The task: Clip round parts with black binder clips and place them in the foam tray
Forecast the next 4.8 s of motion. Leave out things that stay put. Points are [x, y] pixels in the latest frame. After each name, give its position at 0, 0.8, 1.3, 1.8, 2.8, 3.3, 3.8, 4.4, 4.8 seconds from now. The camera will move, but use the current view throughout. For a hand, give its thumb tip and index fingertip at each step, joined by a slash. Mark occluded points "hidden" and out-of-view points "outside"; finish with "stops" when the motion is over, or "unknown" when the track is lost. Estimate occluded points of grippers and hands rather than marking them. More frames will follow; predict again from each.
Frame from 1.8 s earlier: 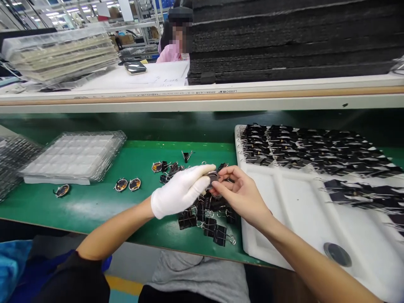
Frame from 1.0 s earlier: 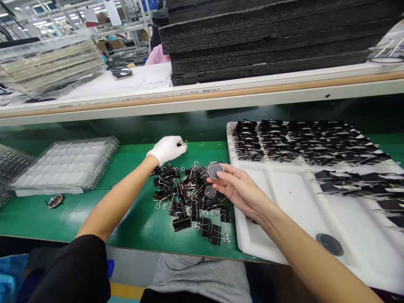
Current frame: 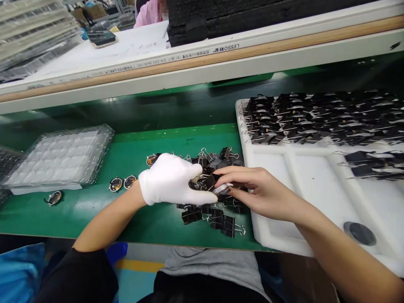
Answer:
round metal watch case with dark cover: [223, 188] [240, 162] [238, 166] [237, 171] [245, 160] [230, 175] [229, 184] [243, 179] [241, 167]
black binder clip: [206, 182] [220, 167] [225, 174] [229, 177] [258, 176] [244, 176] [241, 184] [254, 177] [265, 187]
black binder clip: hidden hidden hidden hidden [203, 165] [208, 167] [215, 177] [231, 185] [229, 171]
left hand: [212, 197]/[187, 182] [208, 175]/[191, 179] [214, 181]/[195, 184] [213, 185]/[193, 188] [200, 164]/[195, 164] [206, 152]/[206, 165] [214, 184]/[191, 182] [226, 195]/[205, 193] [223, 162]/[220, 187]
right hand: [224, 188]/[213, 191] [238, 164]/[233, 152] [237, 169]/[232, 159] [235, 174]/[230, 164] [242, 156]/[234, 156] [228, 177]/[225, 168] [229, 187]/[225, 180] [243, 182]/[235, 178] [244, 180]/[237, 174]

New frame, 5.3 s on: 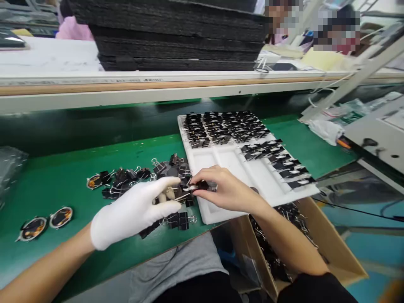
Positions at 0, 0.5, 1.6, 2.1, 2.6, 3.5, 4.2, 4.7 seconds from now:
round metal watch case with dark cover: [191, 186] [262, 162] [272, 161] hidden hidden hidden hidden hidden
black binder clip: [202, 185] [271, 160] [281, 162] hidden hidden hidden hidden hidden
black binder clip: [185, 185] [254, 163] [263, 162] hidden hidden hidden hidden hidden
round metal watch case: [94, 182] [94, 182] [94, 182] [94, 182] [89, 187] [148, 193] [152, 179] [158, 175]
dark gray round disc: hidden hidden hidden hidden hidden [153, 191] [159, 178] [157, 179]
left hand: [177, 200]/[180, 183] [170, 195]/[176, 179] unknown
right hand: [197, 191]/[192, 186] [264, 161]/[261, 160] [270, 162]/[271, 155] unknown

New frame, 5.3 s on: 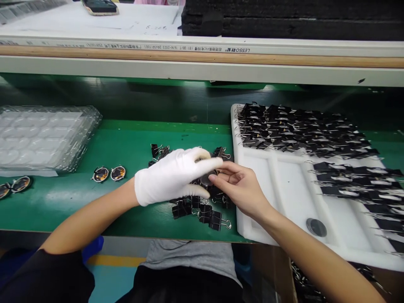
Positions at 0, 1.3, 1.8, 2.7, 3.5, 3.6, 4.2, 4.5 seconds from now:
round metal watch case: [213, 174] [226, 178] [216, 185] [226, 168] [231, 168] [218, 179] [229, 177] [231, 178]
dark gray round disc: [207, 178] [224, 180] [218, 188] [228, 168] [229, 168] [216, 180] [227, 176] [229, 178]
black binder clip: hidden [201, 166] [203, 181] [219, 179] [194, 147] [201, 163] [217, 169] [216, 173]
left hand: [209, 185]/[216, 165] [203, 165]/[188, 181] [211, 197]/[181, 184] [206, 180]/[188, 184] [195, 149]/[190, 148] [201, 160]/[196, 157] [209, 177]/[191, 171] [207, 179]/[187, 174]
right hand: [209, 177]/[209, 166] [223, 178]/[218, 174] [214, 187]/[209, 186] [227, 168]/[224, 160] [226, 169]/[222, 164] [215, 184]/[211, 175] [223, 179]/[221, 169] [229, 180]/[225, 171]

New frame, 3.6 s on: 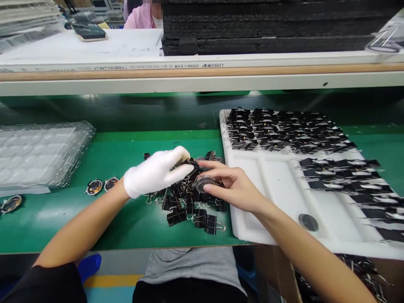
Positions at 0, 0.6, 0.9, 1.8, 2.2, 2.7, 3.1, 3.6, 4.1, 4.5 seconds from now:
round metal watch case: [205, 183] [214, 179] [216, 181] [197, 145] [167, 139] [158, 148] [154, 146] [153, 146] [153, 147] [150, 138]
dark gray round disc: [205, 183] [214, 179] [216, 181] [197, 145] [167, 139] [158, 148] [154, 146] [153, 146] [153, 147] [149, 137]
black binder clip: [191, 168] [206, 173] [205, 177] [208, 145] [175, 136] [165, 144] [161, 144] [161, 144] [160, 145] [159, 136]
black binder clip: [147, 157] [147, 157] [147, 157] [163, 146] [144, 149] [147, 150] [147, 150] [148, 151] [149, 151] [144, 139]
left hand: [190, 166]/[186, 163] [199, 181]/[182, 177] [198, 183]/[177, 180] [159, 147]/[149, 160] [140, 132]/[128, 146] [141, 126]/[139, 130] [139, 132]/[137, 128] [139, 133]/[138, 129] [139, 133]/[139, 130] [127, 120]/[142, 126]
right hand: [204, 187]/[200, 180] [210, 182]/[208, 173] [215, 182]/[212, 174] [195, 156]/[195, 143] [170, 145]/[167, 137] [162, 152]/[157, 145] [158, 151]/[153, 143] [156, 150]/[150, 144] [155, 152]/[150, 146] [151, 141]/[152, 142]

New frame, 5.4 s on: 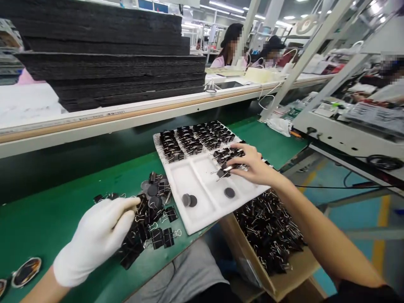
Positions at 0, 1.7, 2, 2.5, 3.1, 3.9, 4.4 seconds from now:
round metal watch case: hidden [24, 281] [54, 245] [132, 201] [142, 179] [142, 194] [140, 193]
dark gray round disc: hidden [154, 205] [126, 203] [137, 198] [147, 177] [148, 192] [146, 191]
left hand: [130, 212]/[138, 205] [39, 288]/[35, 265] [70, 247]/[64, 232] [142, 201]/[133, 190] [143, 204]/[130, 210] [132, 197]/[138, 185] [125, 198]/[135, 183]
right hand: [227, 172]/[225, 170] [146, 206]/[147, 199] [122, 205]/[130, 196] [133, 196]/[136, 193] [143, 180]/[147, 177] [144, 194]/[145, 190] [144, 194]/[145, 191]

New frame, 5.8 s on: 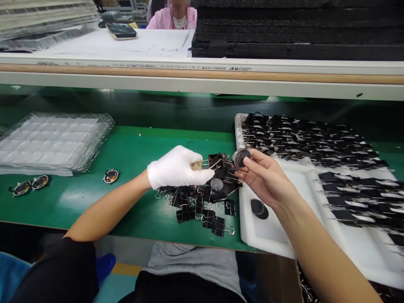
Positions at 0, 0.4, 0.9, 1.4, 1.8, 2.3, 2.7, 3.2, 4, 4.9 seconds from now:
round metal watch case: [241, 158] [236, 158] [200, 138] [191, 146] [178, 145] [176, 145] [176, 145] [180, 152] [172, 146] [167, 144]
dark gray round disc: [242, 157] [237, 158] [200, 138] [191, 145] [178, 144] [176, 144] [175, 144] [180, 151] [172, 145] [167, 143]
black binder clip: [215, 162] [168, 141] [163, 146] [165, 147] [165, 146] [166, 147] [166, 147] [164, 144] [161, 144] [158, 142]
left hand: [213, 174]/[189, 173] [173, 142]/[156, 152] [166, 113]/[161, 124] [163, 124]/[162, 129] [161, 126]/[162, 129] [161, 125]/[162, 130] [162, 125]/[162, 131] [159, 124]/[159, 136] [161, 134]/[163, 146] [152, 132]/[156, 146]
right hand: [239, 160]/[238, 159] [235, 157]/[235, 151] [195, 149]/[196, 137] [191, 152]/[188, 145] [176, 151]/[176, 145] [171, 152]/[173, 147] [171, 152]/[172, 145] [177, 148]/[191, 152] [190, 147]/[195, 152] [178, 123]/[181, 126]

